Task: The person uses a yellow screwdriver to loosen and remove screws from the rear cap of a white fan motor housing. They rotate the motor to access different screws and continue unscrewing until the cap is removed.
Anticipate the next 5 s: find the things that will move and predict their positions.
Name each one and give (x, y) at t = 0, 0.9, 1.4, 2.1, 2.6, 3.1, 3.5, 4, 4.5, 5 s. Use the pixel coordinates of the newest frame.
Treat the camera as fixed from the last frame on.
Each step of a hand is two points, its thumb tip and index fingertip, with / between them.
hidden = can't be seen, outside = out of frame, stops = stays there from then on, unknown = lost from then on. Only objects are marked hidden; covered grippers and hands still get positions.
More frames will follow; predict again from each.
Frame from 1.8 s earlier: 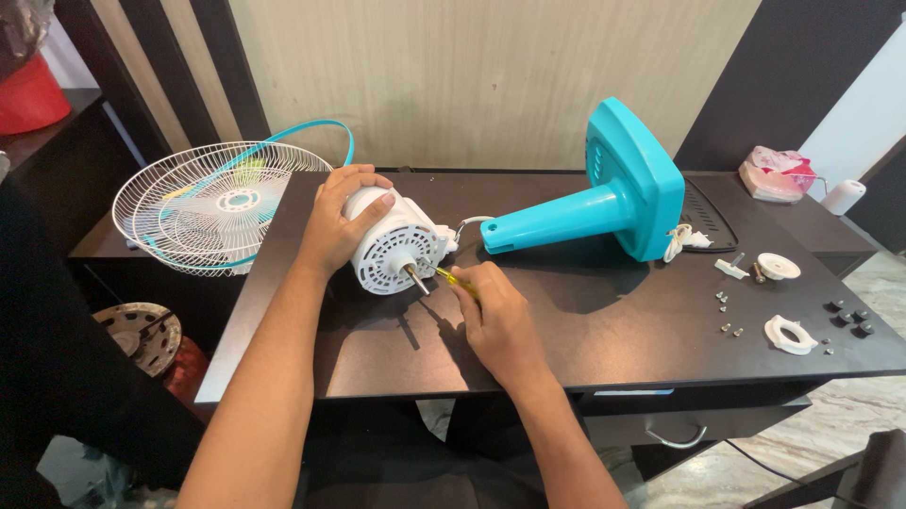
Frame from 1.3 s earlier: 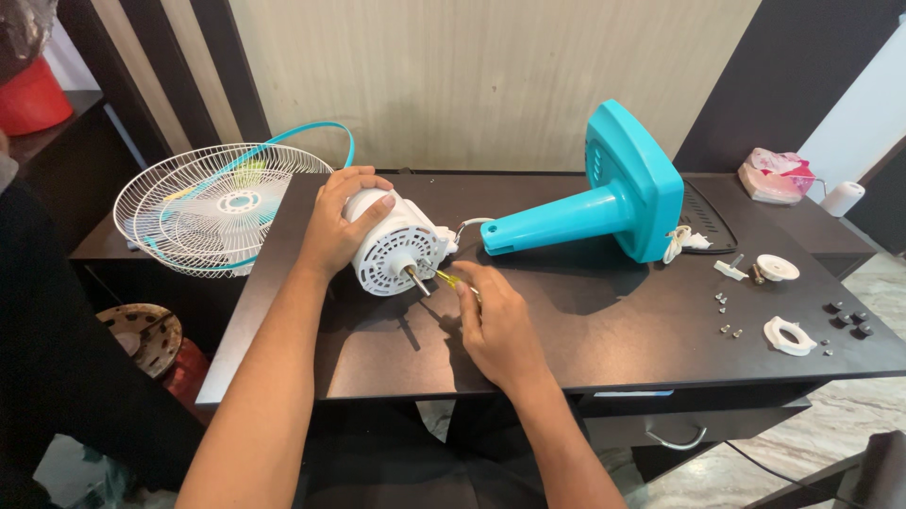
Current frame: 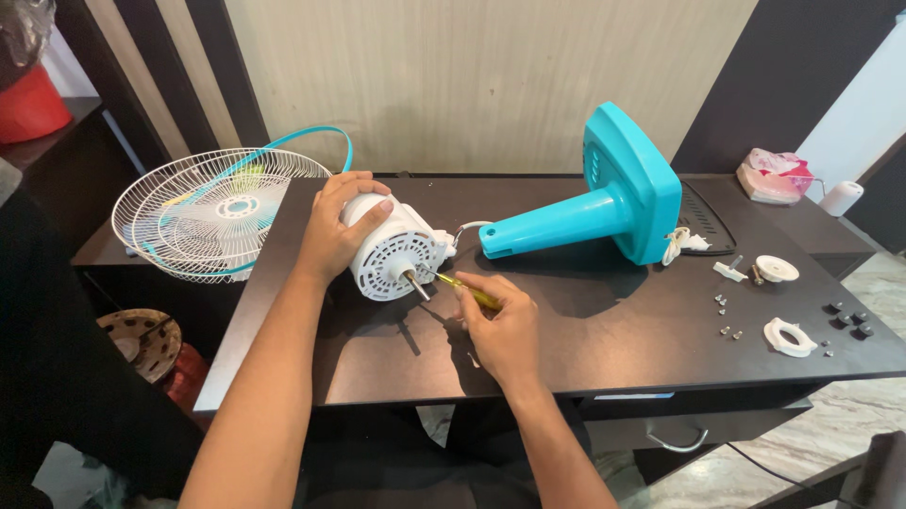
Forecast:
yellow screwdriver: (467, 290) (452, 289) (453, 294) (444, 286) (455, 296) (449, 301) (453, 302) (484, 278) (481, 284) (468, 286)
right hand: (460, 290)/(456, 273) (446, 294)/(442, 273) (439, 294)/(449, 262) (442, 300)/(433, 285) (442, 299)/(442, 273) (440, 302)/(436, 276) (444, 307)/(430, 286) (471, 281)/(481, 269) (481, 280)/(473, 275) (467, 283)/(460, 277)

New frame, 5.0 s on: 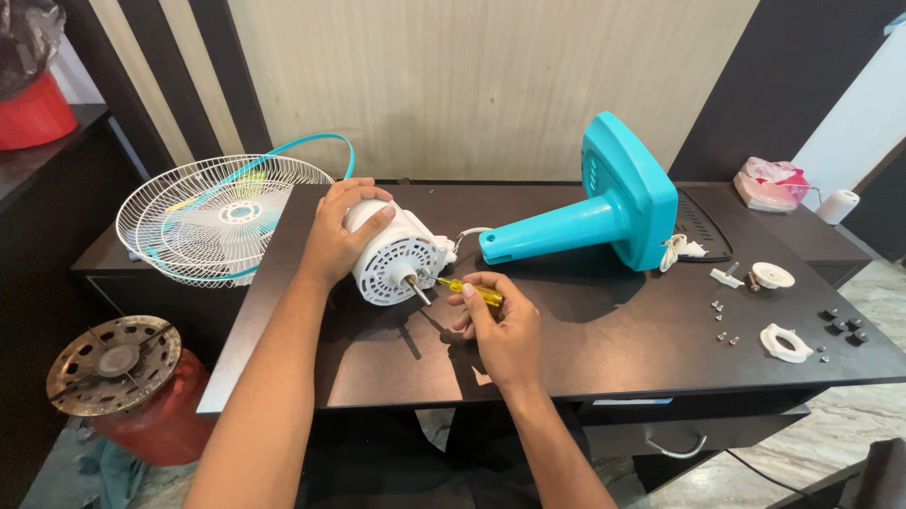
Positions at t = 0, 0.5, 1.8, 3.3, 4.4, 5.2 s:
right hand: (467, 287)/(461, 281) (463, 288)/(458, 280) (457, 300)/(460, 276) stops

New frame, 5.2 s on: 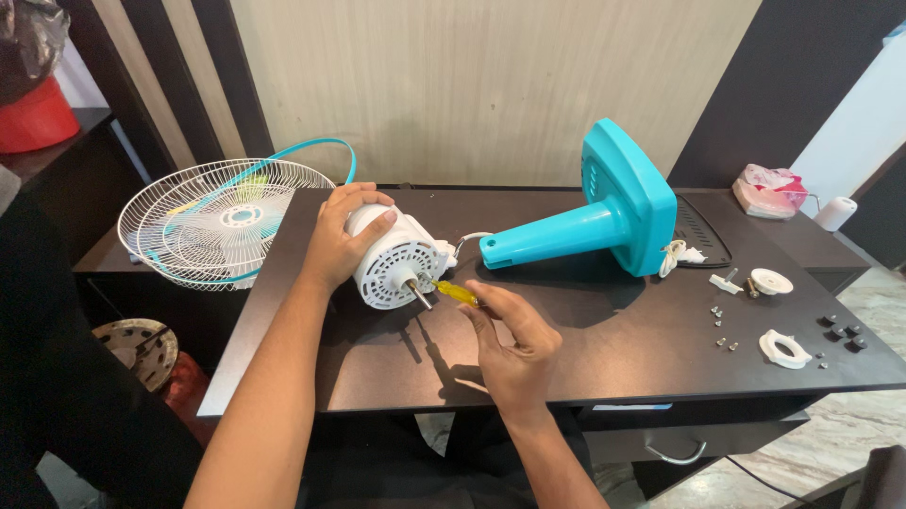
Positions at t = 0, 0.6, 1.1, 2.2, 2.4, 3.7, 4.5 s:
right hand: (460, 308)/(470, 283) (464, 305)/(468, 284) (465, 306)/(470, 286) (463, 303)/(464, 286) (469, 302)/(468, 284) (468, 306)/(462, 287) (459, 264)/(452, 272)

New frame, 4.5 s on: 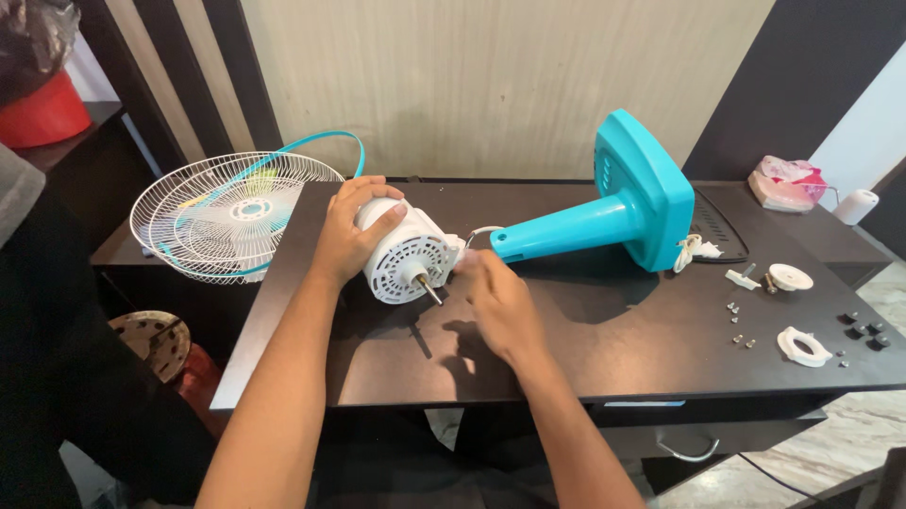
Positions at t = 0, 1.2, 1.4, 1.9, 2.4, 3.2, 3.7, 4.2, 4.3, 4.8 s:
right hand: (470, 260)/(462, 267) (428, 276)/(437, 266) stops

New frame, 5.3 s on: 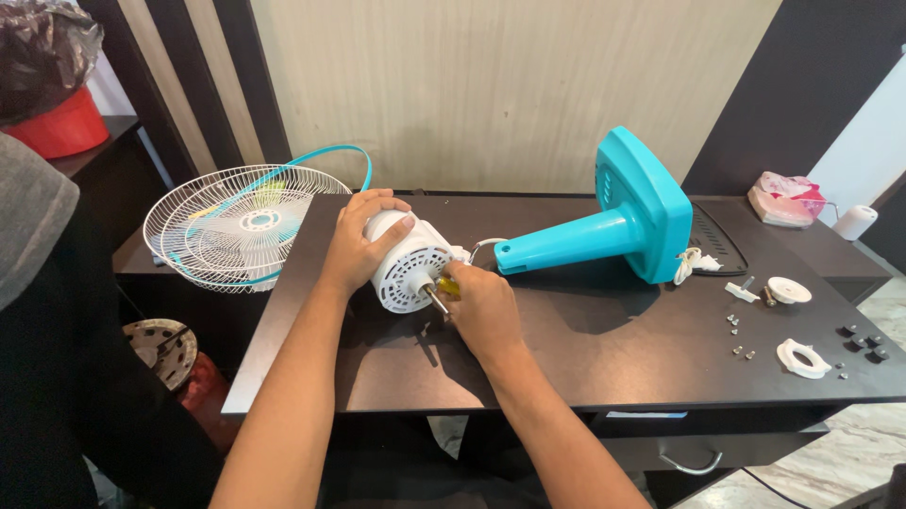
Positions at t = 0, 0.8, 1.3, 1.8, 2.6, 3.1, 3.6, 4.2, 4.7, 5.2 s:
yellow screwdriver: (449, 286) (448, 294) (469, 284) (512, 309) (789, 372) (784, 372) (824, 376) (542, 320) (467, 319) (466, 316)
right hand: (437, 290)/(446, 277) (428, 296)/(445, 281) (459, 291)/(466, 278) (497, 300)/(488, 284) (761, 360)/(765, 352) (755, 357)/(759, 348) (795, 345)/(803, 346) (526, 301)/(516, 309) (460, 313)/(459, 310) (464, 305)/(457, 318)

